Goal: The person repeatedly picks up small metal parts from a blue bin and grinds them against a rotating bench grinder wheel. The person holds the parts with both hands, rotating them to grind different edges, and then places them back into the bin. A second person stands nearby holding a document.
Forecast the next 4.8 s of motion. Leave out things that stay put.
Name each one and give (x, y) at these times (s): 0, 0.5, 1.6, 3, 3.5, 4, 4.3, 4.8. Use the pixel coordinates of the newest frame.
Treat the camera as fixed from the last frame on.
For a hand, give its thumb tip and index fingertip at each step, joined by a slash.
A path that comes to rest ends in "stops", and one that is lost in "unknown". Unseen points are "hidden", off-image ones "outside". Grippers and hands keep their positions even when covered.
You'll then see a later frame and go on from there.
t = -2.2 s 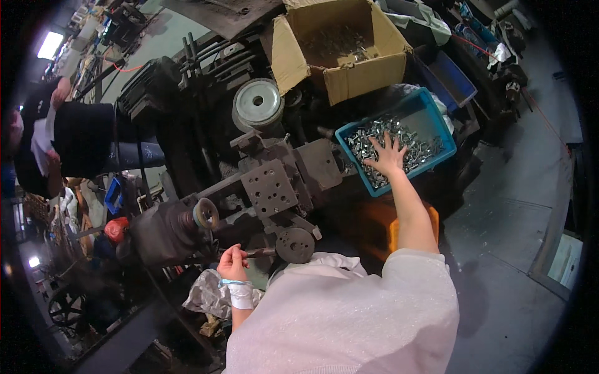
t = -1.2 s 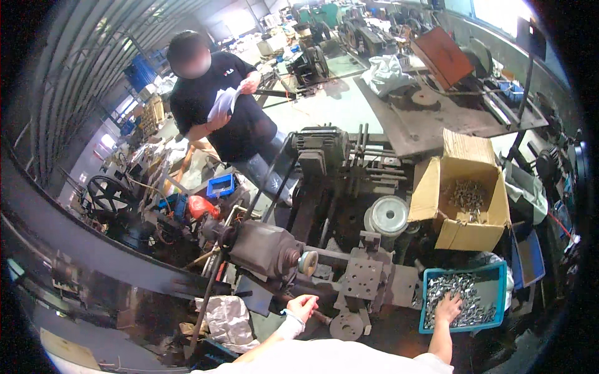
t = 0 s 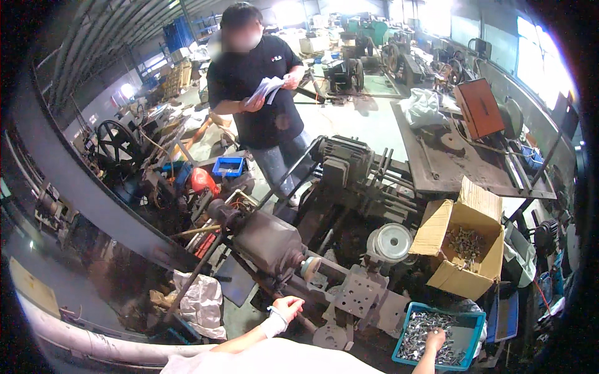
handful of small metal parts: (436, 335) (439, 340) (307, 309) (299, 316) (302, 315) (293, 316) (290, 314) (288, 313)
left hand: (302, 302)/(303, 303) (302, 301)/(302, 303) (311, 293)/(324, 304) (308, 302)/(309, 308) (307, 307)/(314, 310) (305, 304)/(307, 311) (300, 295)/(301, 307) (302, 299)/(306, 301)
right hand: (432, 333)/(437, 331) (451, 334)/(447, 333) (292, 309)/(294, 305) (310, 305)/(310, 302) stops

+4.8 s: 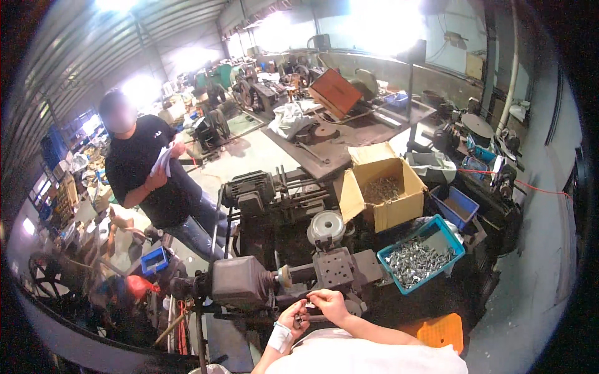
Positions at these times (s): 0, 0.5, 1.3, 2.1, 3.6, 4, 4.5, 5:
small shiny metal part: (309, 303) (310, 301) (305, 300) (297, 290) (297, 292) (297, 291) (296, 304) (297, 295)
left hand: (298, 303)/(303, 302) (301, 301)/(306, 308) (310, 303)/(309, 302) (299, 290)/(302, 296) (298, 292)/(300, 296) (299, 293)/(301, 296) (308, 303)/(300, 293) (302, 298)/(304, 301)
right hand: (312, 298)/(310, 296) (312, 294)/(308, 293) (308, 294)/(306, 292) (300, 282)/(301, 283) (299, 283)/(299, 285) (299, 283)/(299, 285) (298, 301)/(299, 300) (300, 288)/(302, 289)

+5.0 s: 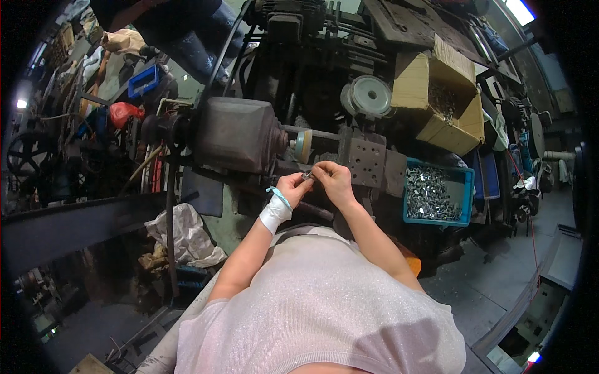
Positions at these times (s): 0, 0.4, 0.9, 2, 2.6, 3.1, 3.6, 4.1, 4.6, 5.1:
small shiny metal part: (307, 175) (308, 166) (308, 165) (308, 164) (310, 187) (309, 187) (318, 175) (311, 174) (307, 164) (311, 167)
left hand: (312, 181)/(312, 185) (310, 170)/(310, 178) (311, 169)/(311, 177) (309, 168)/(309, 173) (305, 180)/(312, 181) (308, 181)/(315, 186) (314, 190)/(310, 191) (310, 176)/(310, 181) (307, 166)/(307, 171) (309, 172)/(308, 177)
right hand: (315, 169)/(316, 169) (314, 159)/(314, 163) (313, 157)/(312, 160) (314, 158)/(313, 158) (314, 182)/(315, 183) (314, 189)/(314, 188) (324, 175)/(323, 174) (318, 167)/(316, 170) (314, 157)/(314, 159) (316, 163)/(316, 164)

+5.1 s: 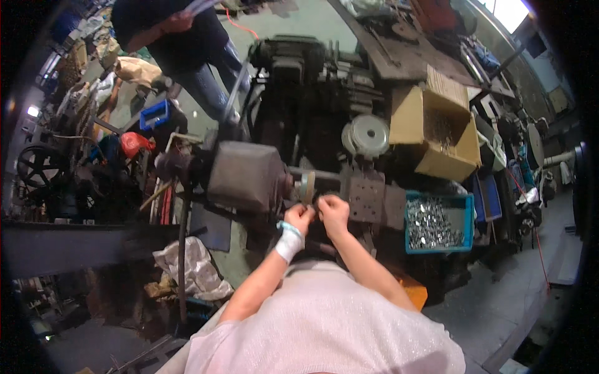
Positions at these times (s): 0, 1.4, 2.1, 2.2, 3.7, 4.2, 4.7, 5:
small shiny metal part: (314, 206) (310, 239) (307, 239) (308, 238) (309, 239) (313, 236) stops
left hand: (313, 210)/(312, 215) (309, 244)/(308, 240) (307, 244)/(306, 240) (306, 244)/(305, 240) (308, 243)/(307, 240) (311, 241)/(310, 237) (312, 236)/(313, 243) (316, 239)/(315, 245)
right hand: (319, 201)/(319, 203) (315, 235)/(315, 237) (313, 236)/(312, 237) (313, 236)/(312, 237) (314, 234)/(314, 237) stops

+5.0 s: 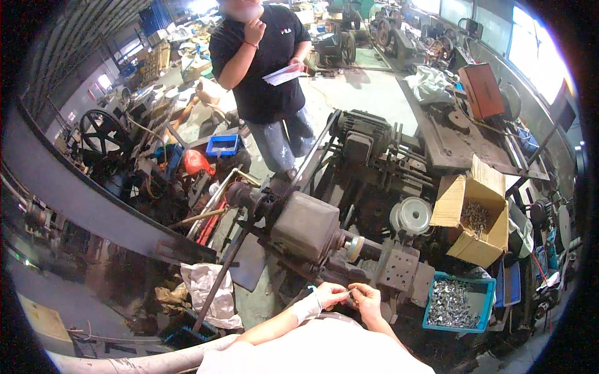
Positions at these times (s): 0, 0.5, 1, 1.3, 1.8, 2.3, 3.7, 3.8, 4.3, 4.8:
small shiny metal part: (350, 293) (351, 288) (351, 269) (353, 263) (356, 266) (340, 287) (352, 264) stops
left hand: (349, 294)/(346, 299) (349, 293)/(347, 294) (350, 271)/(350, 277) (353, 263)/(351, 267) (352, 268)/(351, 274) (342, 272)/(351, 278) (351, 264)/(351, 268) (351, 264)/(351, 269) (350, 269)/(349, 275) (352, 270)/(350, 276)
right hand: (353, 290)/(350, 288) (356, 284)/(356, 284) (356, 264)/(355, 266) (358, 258)/(358, 259) (361, 261)/(359, 262) (344, 287)/(344, 283) (359, 259)/(358, 261) (359, 259)/(359, 261) (360, 263)/(358, 264) (359, 264)/(357, 265)

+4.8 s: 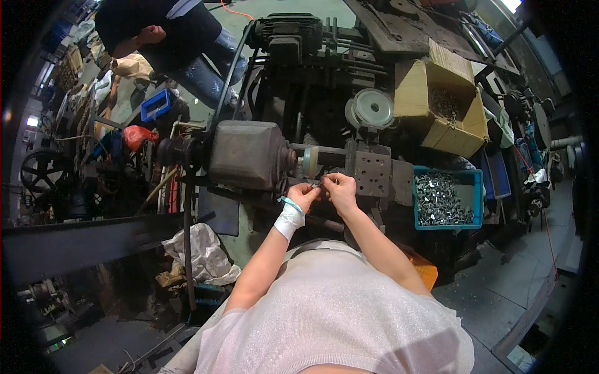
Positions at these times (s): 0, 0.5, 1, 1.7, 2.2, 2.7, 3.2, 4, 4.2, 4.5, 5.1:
small shiny metal part: (317, 184) (317, 180) (312, 197) (323, 199) (324, 195) (319, 188) (316, 179) (318, 187) (319, 183) (315, 180) (324, 186)
left hand: (318, 188)/(318, 194) (317, 181)/(317, 187) (302, 183)/(320, 194) (322, 198)/(325, 208) (322, 197)/(325, 200) (319, 193)/(318, 192) (319, 180)/(318, 185) (314, 186)/(315, 194) (318, 185)/(317, 192) (315, 182)/(315, 188) (320, 189)/(321, 196)
right hand: (324, 178)/(323, 179) (321, 173)/(321, 172) (317, 201)/(316, 201) (324, 205)/(325, 196) (331, 194)/(329, 193) (325, 184)/(324, 184) (323, 173)/(324, 173) (325, 182)/(323, 181) (325, 180)/(324, 180) (322, 176)/(322, 176) (330, 180)/(328, 182)

